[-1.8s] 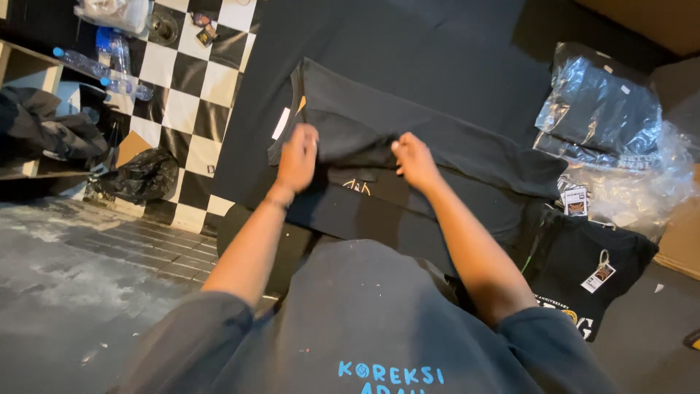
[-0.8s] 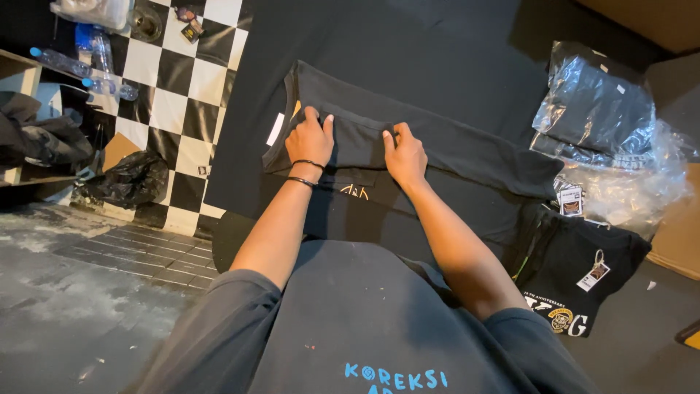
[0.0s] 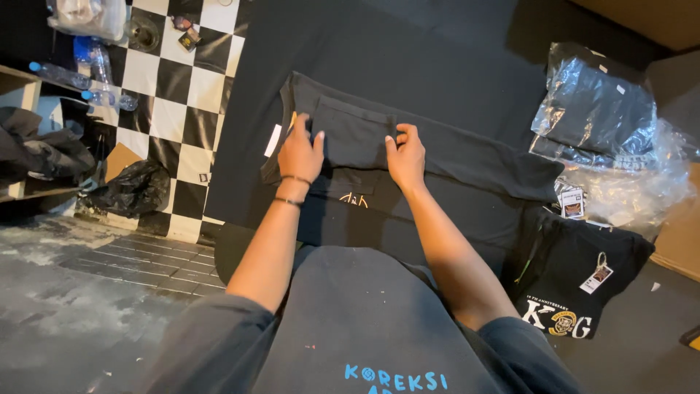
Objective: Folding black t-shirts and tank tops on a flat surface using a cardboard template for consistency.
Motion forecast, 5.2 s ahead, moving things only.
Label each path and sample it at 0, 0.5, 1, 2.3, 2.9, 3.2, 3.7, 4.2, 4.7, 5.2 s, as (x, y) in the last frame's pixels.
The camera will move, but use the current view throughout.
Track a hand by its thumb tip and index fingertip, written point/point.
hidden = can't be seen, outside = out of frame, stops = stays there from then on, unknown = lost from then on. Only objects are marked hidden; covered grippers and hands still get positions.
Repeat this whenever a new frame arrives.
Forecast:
left hand: (321, 135)/(307, 117) (317, 148)/(306, 132) (321, 110)/(315, 96) (317, 157)/(308, 155) (333, 138)/(323, 106) (332, 153)/(331, 128) (311, 170)/(302, 166) (309, 171)/(305, 170) (313, 170)/(311, 173) (301, 168)/(296, 168)
right hand: (389, 140)/(398, 130) (392, 140)/(397, 135) (388, 126)/(393, 123) (401, 166)/(406, 157) (363, 154)/(371, 124) (364, 155)/(372, 124) (361, 175)/(363, 156) (366, 178)/(364, 159) (367, 182)/(363, 160) (367, 183)/(364, 160)

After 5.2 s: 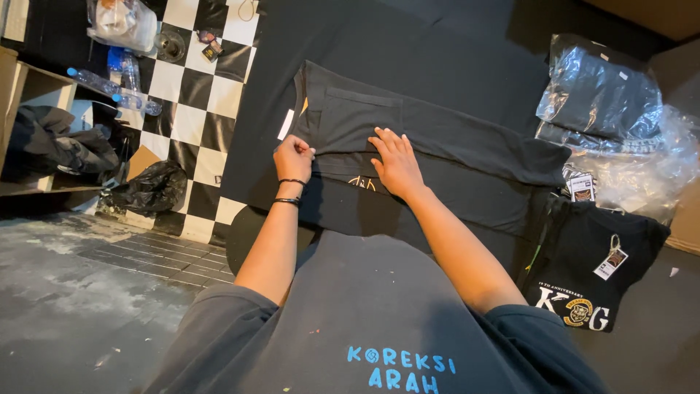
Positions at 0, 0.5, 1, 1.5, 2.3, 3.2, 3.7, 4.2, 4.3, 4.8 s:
black t-shirt with gold print: (420, 149) (419, 148) (420, 148) (426, 147) (428, 147) (425, 153) (426, 154) (440, 152) (444, 151) (461, 151)
left hand: (310, 151)/(306, 149) (318, 134)/(305, 132) (355, 137)/(344, 109) (351, 148)/(339, 124) (364, 113)/(353, 83) (366, 117)/(359, 86) (522, 171)/(525, 155) (547, 153)/(554, 143) (547, 148)/(555, 145) (579, 153)/(561, 149)
right hand: (374, 163)/(370, 140) (374, 163)/(369, 140) (376, 165)/(365, 142) (384, 152)/(383, 134) (384, 125)/(389, 97) (515, 148)/(542, 126) (551, 165)/(562, 166) (571, 163)/(584, 160) (573, 167)/(591, 157) (558, 176)/(565, 167)

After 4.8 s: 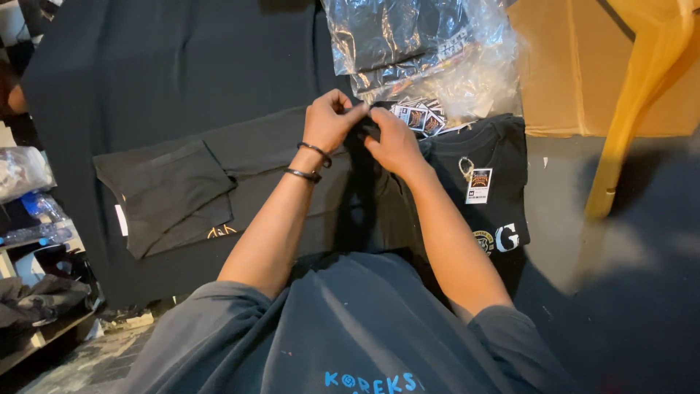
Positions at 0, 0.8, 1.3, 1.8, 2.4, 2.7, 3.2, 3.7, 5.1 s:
black t-shirt with gold print: (246, 178) (239, 183) (219, 186) (235, 184) (235, 177) (220, 175) (215, 180) (212, 183) (220, 183)
left hand: (367, 109)/(352, 112) (324, 133)/(316, 122) (281, 139)/(267, 124) (336, 109)/(335, 98) (340, 106)/(335, 87) (284, 128)/(276, 109) (273, 128)/(264, 113) (272, 130)/(267, 121) (292, 210)/(286, 212)
right hand: (368, 139)/(370, 125) (373, 190)/(377, 182) (312, 222)/(313, 213) (386, 183)/(394, 184) (347, 196)/(352, 192) (295, 214)/(297, 204) (298, 217)/(297, 211) (295, 218)/(295, 218) (342, 206)/(351, 205)

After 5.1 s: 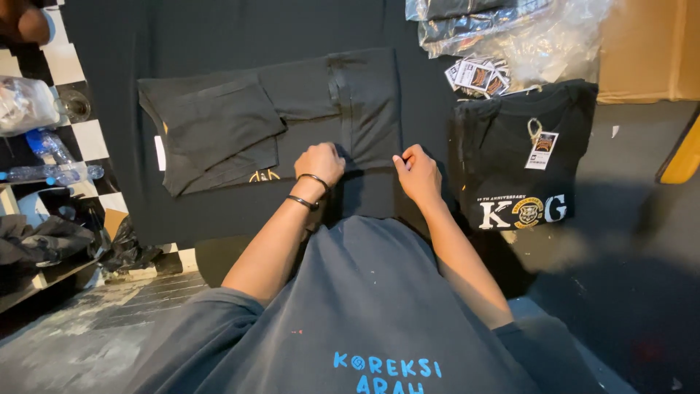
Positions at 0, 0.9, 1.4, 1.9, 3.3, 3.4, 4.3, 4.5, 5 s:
left hand: (342, 160)/(335, 162) (335, 81)/(324, 83) (333, 70)/(325, 66) (336, 60)/(328, 63) (399, 86)/(407, 58) (400, 86)/(407, 58) (332, 179)/(331, 144) (327, 175)/(322, 142) (222, 175)/(183, 187)
right hand: (396, 160)/(404, 160) (394, 107)/(400, 106) (387, 50)/(386, 46) (390, 45)/(393, 44) (395, 155)/(406, 163) (397, 161)/(407, 166) (385, 150)/(397, 149) (389, 143)/(401, 143) (389, 123)/(397, 129)

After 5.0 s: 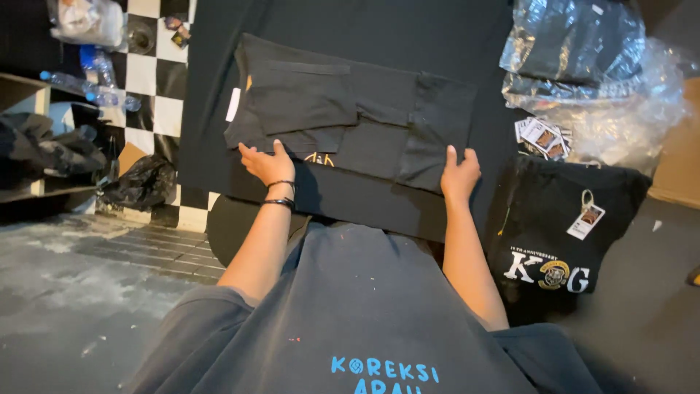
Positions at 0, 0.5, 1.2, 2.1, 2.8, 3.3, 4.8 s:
black t-shirt with gold print: (352, 113) (354, 111) (370, 122) (366, 123) (371, 127) (375, 128) (332, 126)
brown cardboard template: hidden hidden hidden (275, 90) (270, 91) (245, 100) (173, 99)
left hand: (278, 145)/(240, 142) (284, 140)/(284, 152) (280, 159)/(280, 161) (267, 102)/(264, 99) (257, 96)/(260, 94) (253, 125)/(249, 129) (176, 138)/(184, 133)
right hand: (453, 150)/(457, 158) (457, 152)/(461, 161) (466, 163)/(473, 167) (470, 160)/(476, 166) (469, 161)/(476, 162) (468, 160)/(475, 161) (322, 126)/(333, 97)

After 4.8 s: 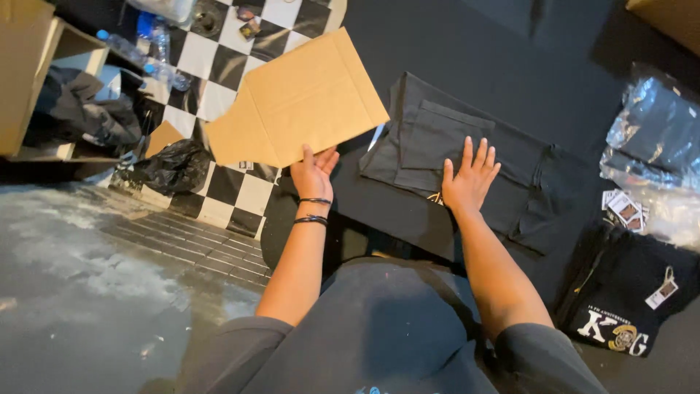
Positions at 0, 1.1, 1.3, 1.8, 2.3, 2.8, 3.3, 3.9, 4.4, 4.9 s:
black t-shirt with gold print: (459, 164) (483, 164) (489, 165) (517, 170) (507, 158) (449, 149) (434, 141) (436, 132) (435, 126) (435, 126)
brown cardboard template: (301, 104) (568, 80) stops
small white sticker: hidden hidden hidden hidden (417, 115) (417, 115) (417, 115) (417, 115) (423, 80) (420, 81)
left hand: (304, 144)/(306, 140) (566, 206)/(564, 195) (596, 207)/(586, 190) (605, 184)/(613, 166) (520, 128)/(522, 117) (454, 120)/(444, 117) (414, 97)/(408, 96) (401, 76)/(398, 72) (412, 99)/(414, 76) (415, 103)/(413, 78)
right hand: (447, 162)/(469, 139) (546, 241)/(557, 239) (544, 240)/(553, 238) (562, 249)/(570, 244) (499, 220)/(507, 213) (427, 198)/(433, 191) (390, 178)/(394, 171) (378, 171)/(381, 163) (425, 94)/(425, 84) (422, 90)/(425, 90)

